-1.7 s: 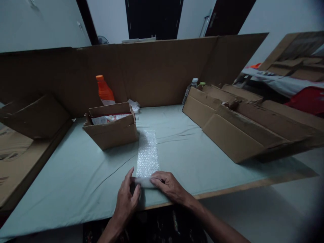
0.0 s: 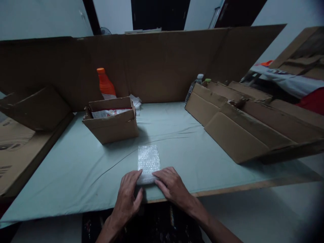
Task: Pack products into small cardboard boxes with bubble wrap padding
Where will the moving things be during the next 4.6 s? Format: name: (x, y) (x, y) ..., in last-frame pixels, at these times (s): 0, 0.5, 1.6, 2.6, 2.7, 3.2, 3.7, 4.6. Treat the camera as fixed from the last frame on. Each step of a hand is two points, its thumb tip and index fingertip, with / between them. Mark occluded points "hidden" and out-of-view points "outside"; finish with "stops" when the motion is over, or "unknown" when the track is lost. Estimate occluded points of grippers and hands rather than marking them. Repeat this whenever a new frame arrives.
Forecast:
small cardboard box with white packet: (111, 121) (111, 121) (116, 119) (114, 118) (114, 118) (142, 120) (164, 135) (192, 115)
bubble wrap strip: (148, 165) (148, 169) (151, 166) (112, 117) (112, 117) (139, 120) (164, 136) hidden
left hand: (139, 187)/(141, 170) (137, 179)/(130, 166) (100, 124)/(98, 110) (97, 134)/(76, 125) (99, 133)/(83, 125) (122, 133)/(118, 126) (143, 144)/(138, 137) (177, 116)/(170, 114)
right hand: (156, 181)/(151, 177) (157, 181)/(152, 175) (156, 163)/(155, 165) (136, 100)/(136, 99) (145, 109)/(146, 105) (158, 130)/(157, 126) (187, 155)/(188, 139) (204, 139)/(207, 128)

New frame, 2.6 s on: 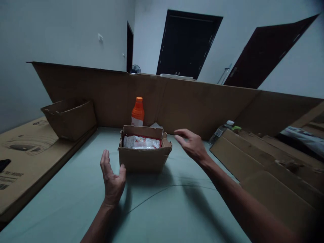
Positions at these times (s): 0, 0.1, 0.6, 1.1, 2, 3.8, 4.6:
small cardboard box with white packet: (144, 149) (144, 149) (174, 160) (197, 188) (221, 166) (224, 156) (224, 156)
small cardboard box with red packets: (71, 119) (71, 119) (71, 119) (71, 119) hidden (78, 116) (124, 173)
bubble wrap strip: (143, 148) (143, 148) (171, 159) (200, 189) hidden hidden hidden
left hand: (123, 164)/(109, 151) (124, 163)/(111, 150) (152, 172)/(146, 159) (175, 195)/(164, 179) (208, 163)/(197, 156) (90, 125)/(90, 114) (100, 193)/(109, 191)
right hand: (173, 138)/(171, 136) (180, 149)/(178, 144) (192, 179)/(188, 171) (233, 229)/(232, 203) (245, 204)/(248, 189) unknown

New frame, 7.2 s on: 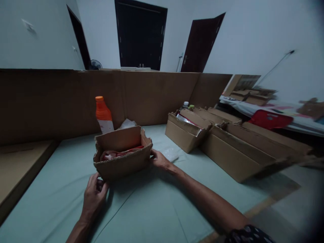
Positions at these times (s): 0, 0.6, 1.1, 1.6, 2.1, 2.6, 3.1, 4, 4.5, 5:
small cardboard box with red packets: (123, 154) (129, 158) stops
bubble wrap strip: (171, 155) (163, 169) (160, 197) (171, 184) (171, 207) (172, 200) (171, 194) (172, 225) (166, 218) (176, 224)
left hand: (107, 180)/(104, 174) (105, 187)/(93, 174) (152, 218)/(153, 201) (154, 209)/(157, 210) outside (167, 215)/(158, 194) (165, 210)/(161, 194) (164, 238)/(165, 219) (157, 228)/(141, 206) (165, 222)/(160, 198)
right hand: (149, 160)/(143, 151) (175, 178)/(168, 172) (171, 207)/(162, 193) (191, 169)/(187, 162) (192, 225)/(171, 211) (182, 208)/(177, 198) (181, 216)/(173, 210) (186, 235)/(178, 227) (175, 219)/(169, 216) (181, 224)/(173, 219)

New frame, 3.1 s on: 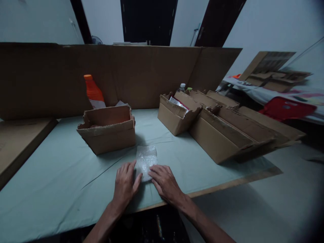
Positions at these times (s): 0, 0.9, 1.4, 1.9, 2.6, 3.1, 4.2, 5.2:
small cardboard box with red packets: (108, 130) (108, 130) (108, 130) (108, 130) (110, 128) (110, 129) (112, 129) (126, 146)
bubble wrap strip: (146, 163) (141, 183) (137, 178) (142, 181) (123, 116) (108, 133) (112, 124) (128, 137)
left hand: (139, 173)/(138, 162) (133, 191)/(137, 180) (127, 183)/(120, 170) (133, 179)/(132, 163) (97, 146)/(99, 140) (97, 146)/(99, 141) (92, 147)/(81, 138) (105, 156)/(103, 147)
right hand: (153, 179)/(146, 175) (151, 190)/(145, 184) (145, 180)/(141, 178) (147, 182)/(143, 179) (125, 117)/(122, 116) (113, 131)/(112, 134) (114, 120)/(112, 119) (153, 154)/(148, 146)

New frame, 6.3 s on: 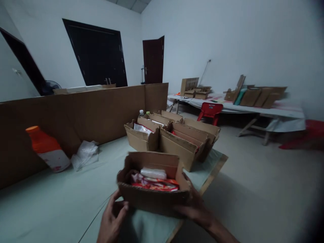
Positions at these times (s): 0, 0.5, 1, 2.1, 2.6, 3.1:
small cardboard box with red packets: (153, 184) (177, 165) (165, 156) stops
bubble wrap strip: (153, 173) (179, 160) (169, 150) (159, 135) (127, 193) (127, 190)
left hand: (127, 202)/(122, 190) (168, 183)/(158, 166) (163, 193)/(160, 174) (145, 196)/(141, 181) (124, 186)/(123, 185) (120, 186)/(121, 186)
right hand: (173, 203)/(179, 170) (189, 194)/(200, 177) (178, 190)/(181, 171) (165, 144)/(165, 145) (137, 127)/(138, 125) (137, 126)/(138, 125)

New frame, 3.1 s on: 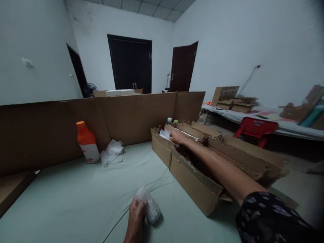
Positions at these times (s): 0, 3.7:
bubble wrap strip: (149, 205) (141, 193)
left hand: (146, 200)/(146, 199) (143, 184)/(138, 175)

